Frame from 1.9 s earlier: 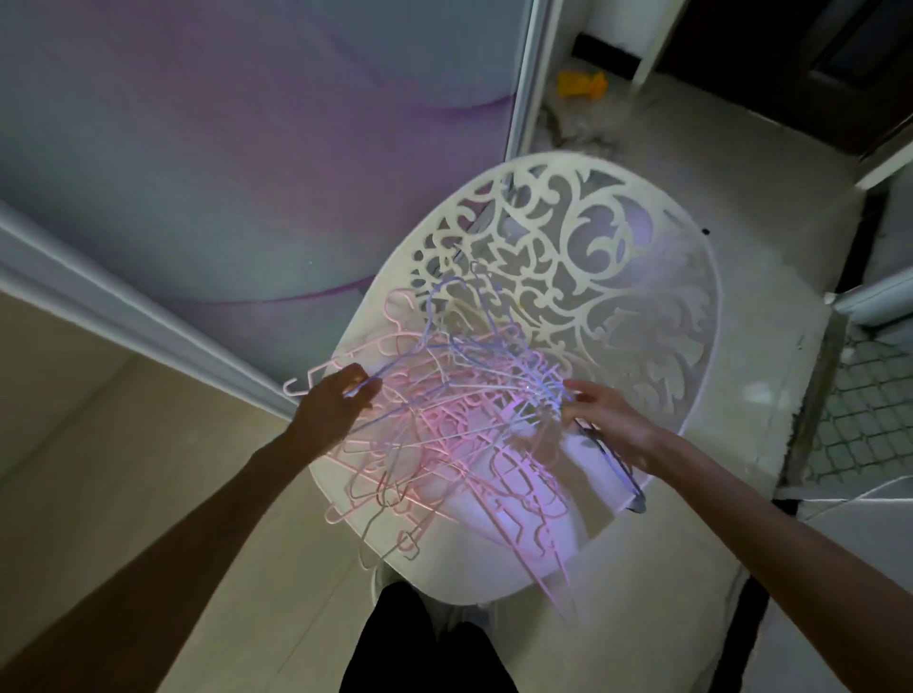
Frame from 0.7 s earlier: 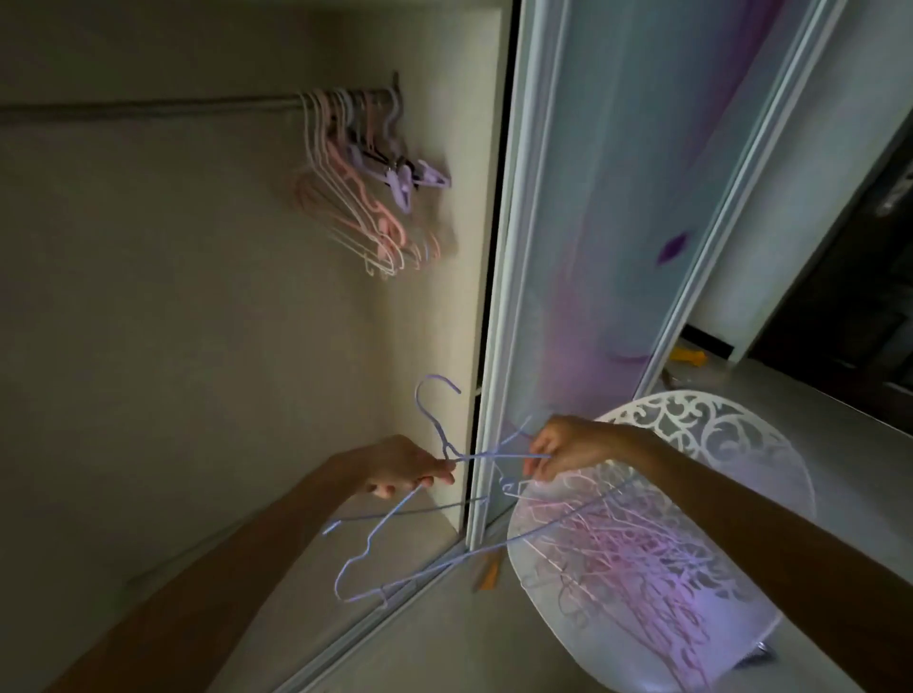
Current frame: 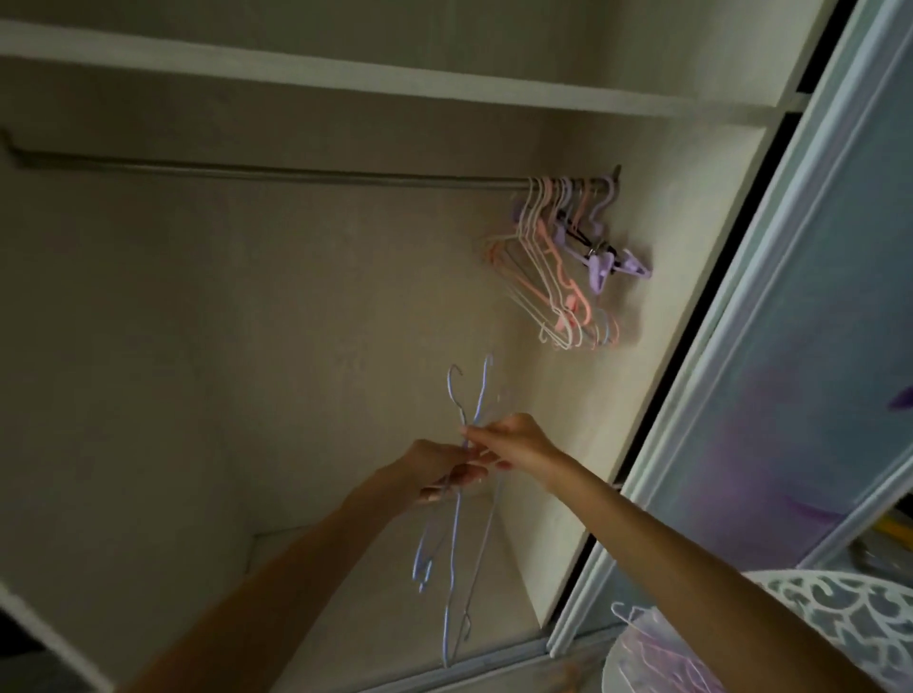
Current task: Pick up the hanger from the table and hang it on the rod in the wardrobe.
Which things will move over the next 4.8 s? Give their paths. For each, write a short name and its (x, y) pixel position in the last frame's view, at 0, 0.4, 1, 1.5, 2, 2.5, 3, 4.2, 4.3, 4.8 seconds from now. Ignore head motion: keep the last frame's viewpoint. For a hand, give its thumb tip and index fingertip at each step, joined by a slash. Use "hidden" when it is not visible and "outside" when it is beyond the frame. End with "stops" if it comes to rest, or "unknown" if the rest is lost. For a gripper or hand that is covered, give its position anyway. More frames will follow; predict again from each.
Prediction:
blue wire hanger: (466, 529) (423, 456) (521, 340) (508, 299) (501, 305) (493, 291) (530, 314) stops
blue wire hanger: (439, 493) (393, 419) (377, 321) (383, 281) (405, 289) (387, 287) (391, 308) (474, 307) (466, 306) (464, 291)
left hand: (474, 456)/(478, 468) (424, 377)/(428, 381) (378, 276)/(391, 290) (385, 237)/(396, 252) (402, 243)/(413, 254) (400, 245)/(410, 256) (392, 265)/(397, 280) (396, 196)/(405, 165) (394, 201)/(404, 170) (402, 203)/(407, 163)
right hand: (461, 429)/(467, 448) (452, 374)/(448, 385) (493, 247)/(484, 261) (481, 227)/(487, 229) (483, 215)/(495, 211) (497, 201)/(497, 176) (455, 208)/(463, 215) (467, 234)/(466, 242) (465, 235)/(464, 247) (463, 207)/(471, 165)

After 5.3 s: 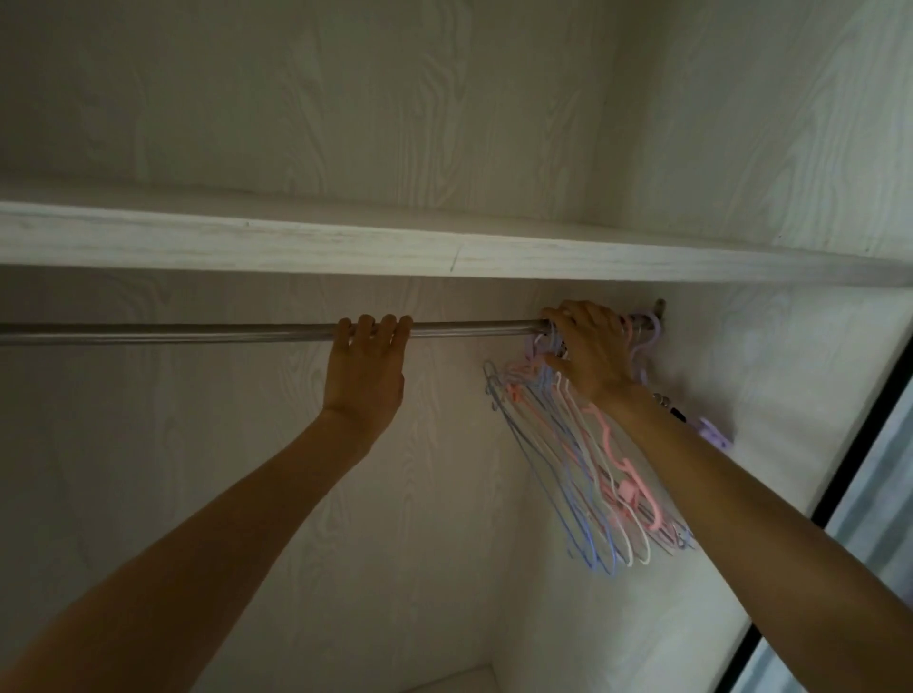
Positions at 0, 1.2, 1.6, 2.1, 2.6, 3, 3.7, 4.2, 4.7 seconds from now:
left hand: (399, 361)/(403, 306) outside outside outside outside outside outside outside outside
right hand: (549, 360)/(549, 317) outside outside outside outside outside outside outside outside

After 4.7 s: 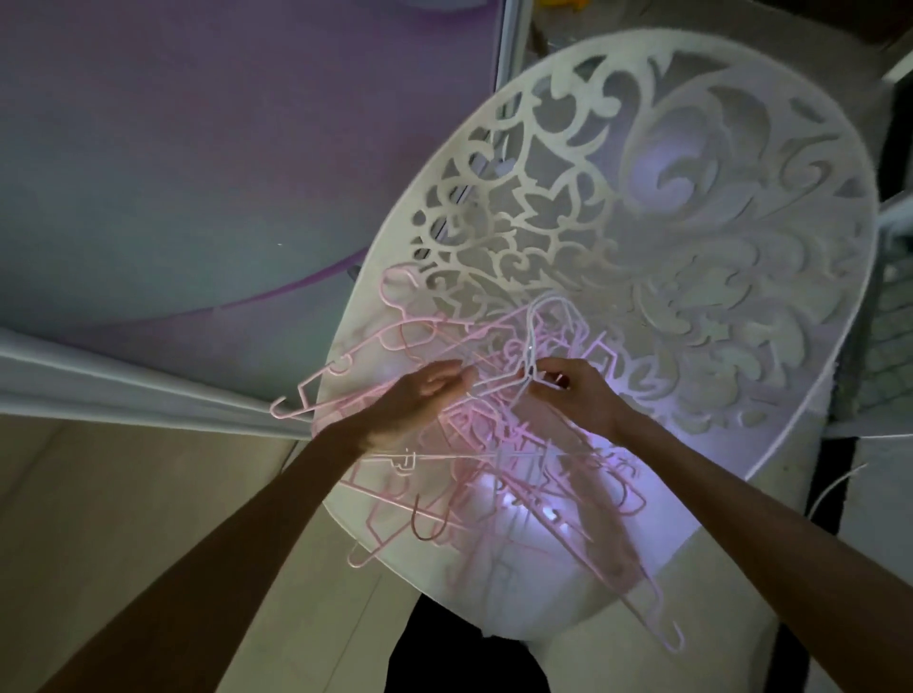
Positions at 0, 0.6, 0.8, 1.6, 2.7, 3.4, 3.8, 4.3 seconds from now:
white wire hanger: (521, 450) (551, 519) (599, 565) hidden hidden hidden hidden hidden
white wire hanger: (478, 429) (517, 465) (513, 487) hidden hidden hidden hidden hidden
white wire hanger: (472, 436) (510, 472) (504, 497) hidden hidden hidden hidden hidden
left hand: (484, 373)/(477, 367) (486, 382)/(520, 413) (472, 389)/(518, 425) unknown
right hand: (530, 387)/(520, 379) (568, 431)/(576, 443) (585, 443)/(571, 446) unknown

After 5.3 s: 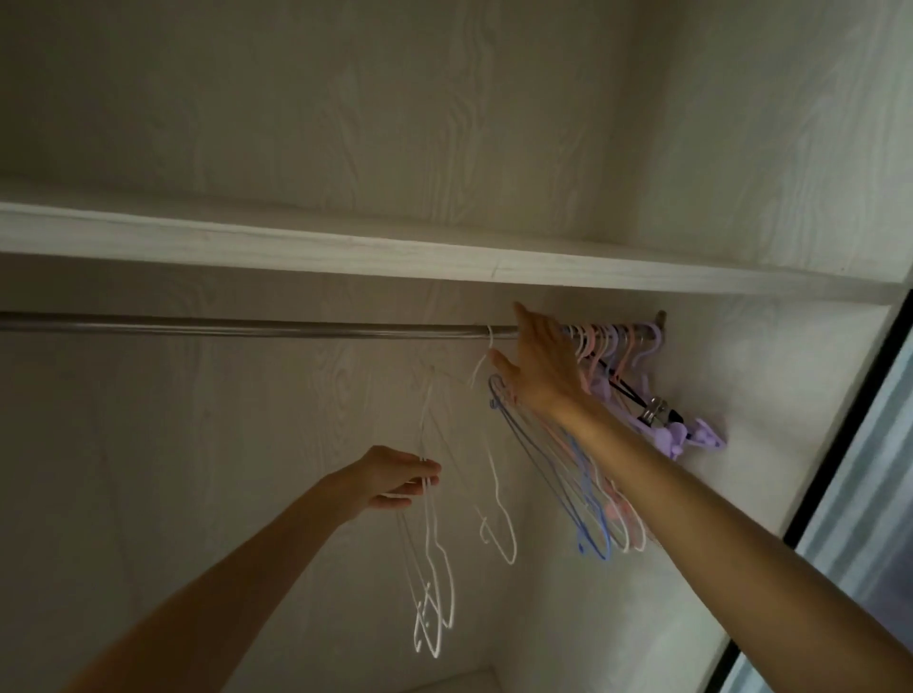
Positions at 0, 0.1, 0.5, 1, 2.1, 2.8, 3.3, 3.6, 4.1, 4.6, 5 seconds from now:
white wire hanger: (471, 443) (473, 442) (513, 454) (544, 456) (555, 470) stops
white wire hanger: (431, 529) (439, 525) (443, 533) (437, 521) (530, 524) (519, 466) (534, 457) (547, 466) (547, 474) stops
white wire hanger: (419, 543) (426, 537) (439, 540) (432, 529) (400, 573) (402, 547) (396, 543) (405, 543) (486, 514) (539, 458) (513, 465)
left hand: (440, 466)/(438, 473) (445, 463)/(441, 473) (451, 469)/(448, 477) (448, 455)/(445, 465) (409, 496)/(413, 498) (413, 460)/(416, 464) (406, 457)/(409, 462) (427, 457)/(429, 460) (504, 435)/(488, 435) (406, 367)/(412, 309) (403, 359)/(414, 307)
right hand: (492, 348)/(520, 304) (477, 346)/(487, 306) (522, 354)/(515, 327) (545, 363)/(551, 327) (520, 454)/(506, 463) (501, 371)/(518, 365) (536, 357)/(531, 325) (531, 348)/(539, 331) (508, 418)/(499, 452) (514, 358)/(519, 375) (491, 371)/(514, 356)

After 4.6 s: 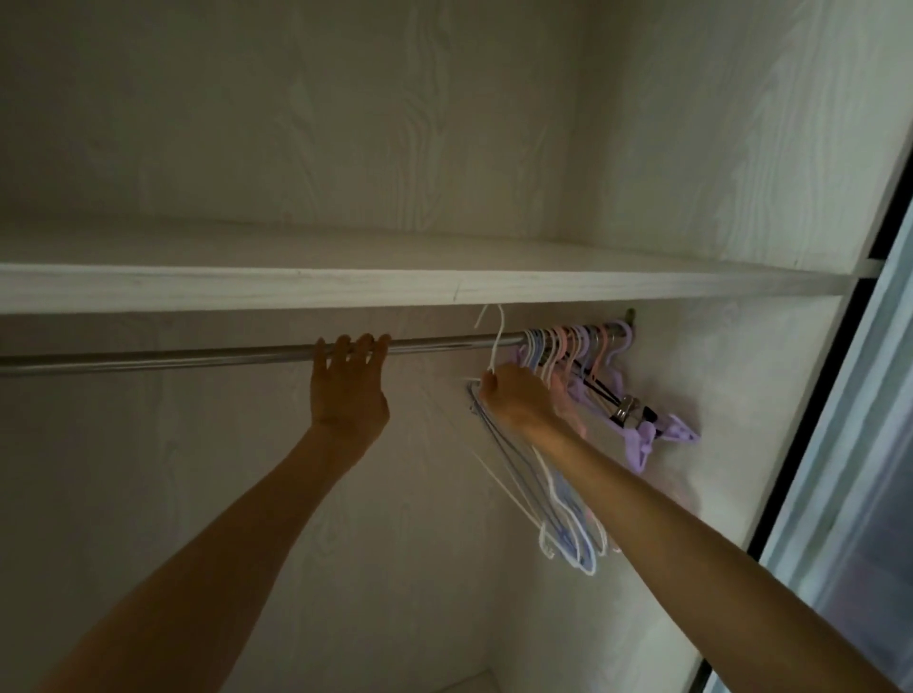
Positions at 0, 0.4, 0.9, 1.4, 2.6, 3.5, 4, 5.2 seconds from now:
white wire hanger: (521, 464) (495, 474) (509, 466) (528, 472) (559, 532) hidden hidden hidden
left hand: (380, 384)/(382, 324) (376, 375)/(384, 322) (368, 374)/(382, 322) (373, 387)/(384, 323) outside outside outside outside
right hand: (489, 367)/(496, 382) (467, 381)/(489, 364) (490, 372)/(484, 333) (510, 375)/(518, 335) outside outside outside outside

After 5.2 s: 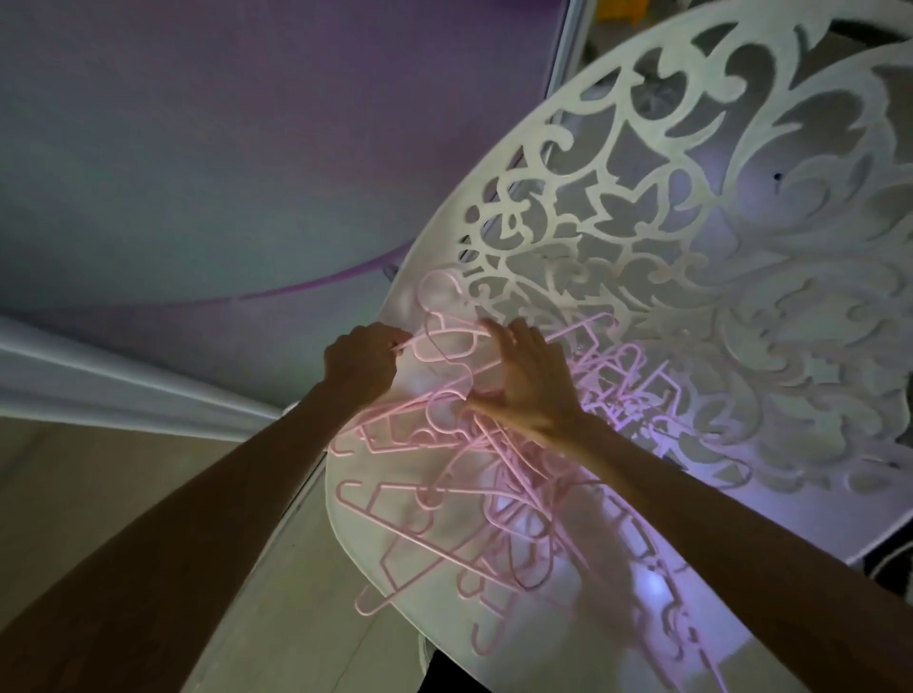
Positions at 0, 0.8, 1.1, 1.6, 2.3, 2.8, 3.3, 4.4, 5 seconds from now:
pink wire hanger: (528, 479) (595, 594) (392, 573) (374, 547) (373, 518) (461, 507) (446, 485) (462, 510) (462, 510)
pink plastic hanger: (628, 550) (628, 550) (628, 550) (633, 585) (742, 520) (716, 481) (719, 443) (728, 470) (778, 477)
left hand: (389, 340)/(401, 327) (630, 498)/(632, 469) (412, 488)/(447, 509) (356, 467)/(395, 485) (357, 451)/(385, 470) (482, 474)/(488, 452) (549, 515)/(540, 482) (574, 547)/(561, 523) (577, 542)/(569, 519)
right hand: (457, 396)/(483, 318) (638, 365)/(627, 408) (561, 530)/(618, 482) (610, 614)/(657, 525) (738, 578)/(696, 534) (718, 511)/(689, 517) (744, 453)/(734, 465) (734, 455)/(724, 454) (846, 477)/(818, 468)

